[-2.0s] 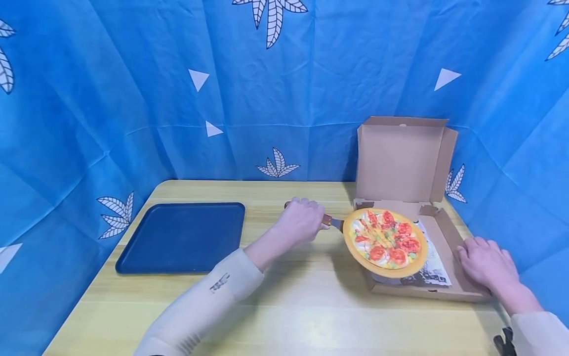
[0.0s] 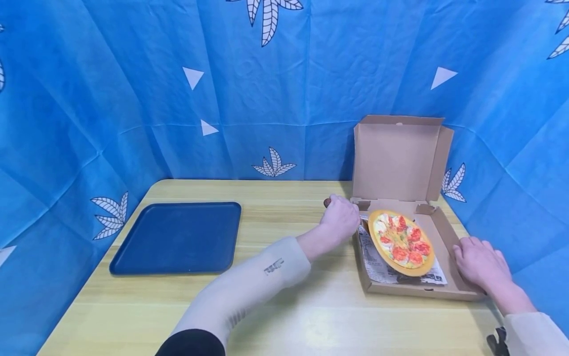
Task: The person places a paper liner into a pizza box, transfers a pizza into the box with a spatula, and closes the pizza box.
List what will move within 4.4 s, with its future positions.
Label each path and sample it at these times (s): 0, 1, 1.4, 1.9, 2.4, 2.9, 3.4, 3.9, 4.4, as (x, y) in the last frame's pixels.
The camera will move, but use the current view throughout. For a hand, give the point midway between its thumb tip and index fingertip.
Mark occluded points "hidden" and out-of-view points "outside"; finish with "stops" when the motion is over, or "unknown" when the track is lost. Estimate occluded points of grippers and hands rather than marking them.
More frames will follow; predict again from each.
metal spatula with wooden handle: (364, 219) (367, 222) (366, 224) (363, 223) (359, 221) (351, 218) (349, 216) (347, 207) (341, 204)
left hand: (345, 214) (350, 215) (343, 213) (337, 209) (339, 200) (330, 196) (327, 191) (318, 182) (300, 188)

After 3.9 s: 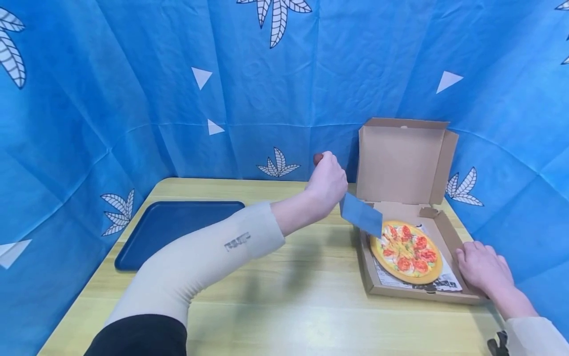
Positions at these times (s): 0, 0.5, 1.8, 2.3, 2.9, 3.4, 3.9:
metal spatula with wooden handle: (352, 208) (346, 204) (265, 204) (239, 211) (214, 216) (195, 219) (186, 225)
left hand: (324, 183) (306, 189) (224, 208) (194, 216) (169, 217) (151, 220) (145, 226)

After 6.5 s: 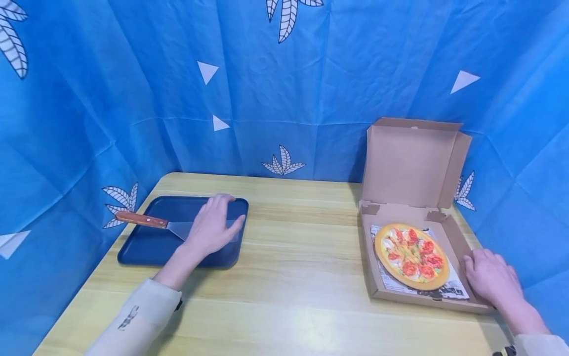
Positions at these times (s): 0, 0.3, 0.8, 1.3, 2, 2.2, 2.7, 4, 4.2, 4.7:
toy pizza with tomato topping: (412, 256) (412, 256) (412, 256) (412, 256) (412, 256) (412, 256) (412, 256) (382, 253) (369, 252) (332, 247)
cardboard pizza box: (411, 211) (411, 211) (411, 211) (411, 211) (411, 211) (411, 211) (411, 211) (383, 208) (370, 207) (334, 204)
left hand: (234, 208) (255, 210) (287, 215) (314, 218) (349, 228) (356, 231) (367, 240) (337, 238) (324, 243) (287, 244)
right hand: (468, 258) (469, 258) (469, 259) (469, 259) (469, 259) (469, 260) (469, 260) (433, 257) (420, 254) (378, 248)

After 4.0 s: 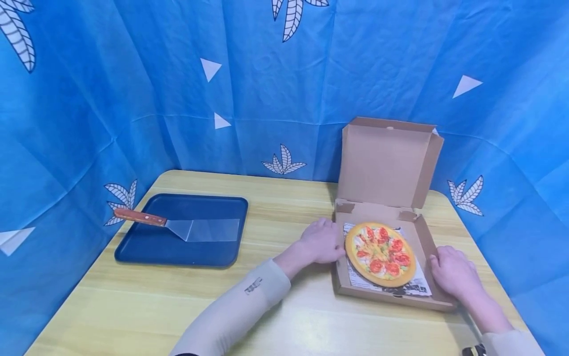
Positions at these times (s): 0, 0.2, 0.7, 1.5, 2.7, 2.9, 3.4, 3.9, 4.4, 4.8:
toy pizza with tomato topping: (380, 254) (368, 253) (331, 248) (298, 247) stops
cardboard pizza box: (382, 210) (370, 208) (334, 204) (303, 204) stops
left hand: (337, 239) (324, 243) (286, 244) (254, 236) (250, 223) (249, 207) (254, 178) (255, 163) (256, 151) (259, 142)
right hand: (432, 259) (418, 256) (377, 249) (344, 248) (344, 233) (345, 219) (350, 191) (349, 170) (348, 151) (348, 144)

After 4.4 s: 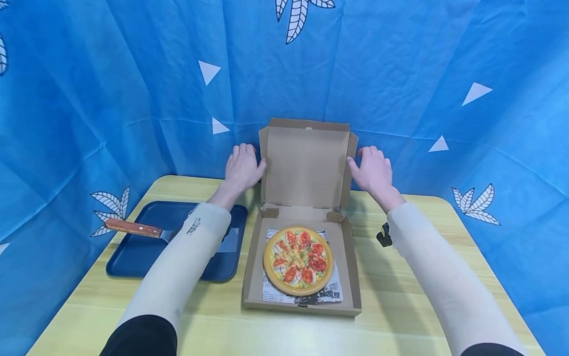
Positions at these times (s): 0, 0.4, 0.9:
left hand: (254, 157) (258, 148) (259, 144)

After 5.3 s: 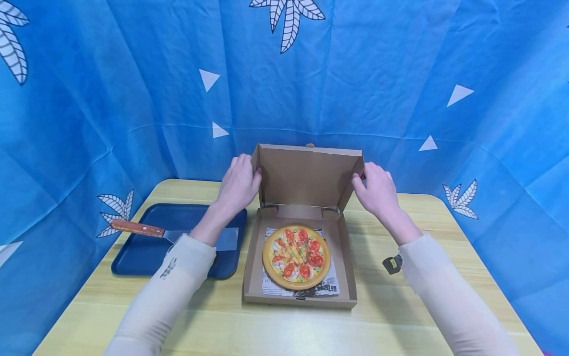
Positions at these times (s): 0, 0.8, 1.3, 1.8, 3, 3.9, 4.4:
cardboard pizza box: (301, 214) (301, 215) (302, 215) (302, 216) (304, 218) (305, 221) (305, 225)
left hand: (253, 169) (253, 175) (253, 181) (252, 189) (249, 209) stops
right hand: (357, 177) (358, 185) (357, 189) (357, 196) (362, 214) (358, 218) (359, 219)

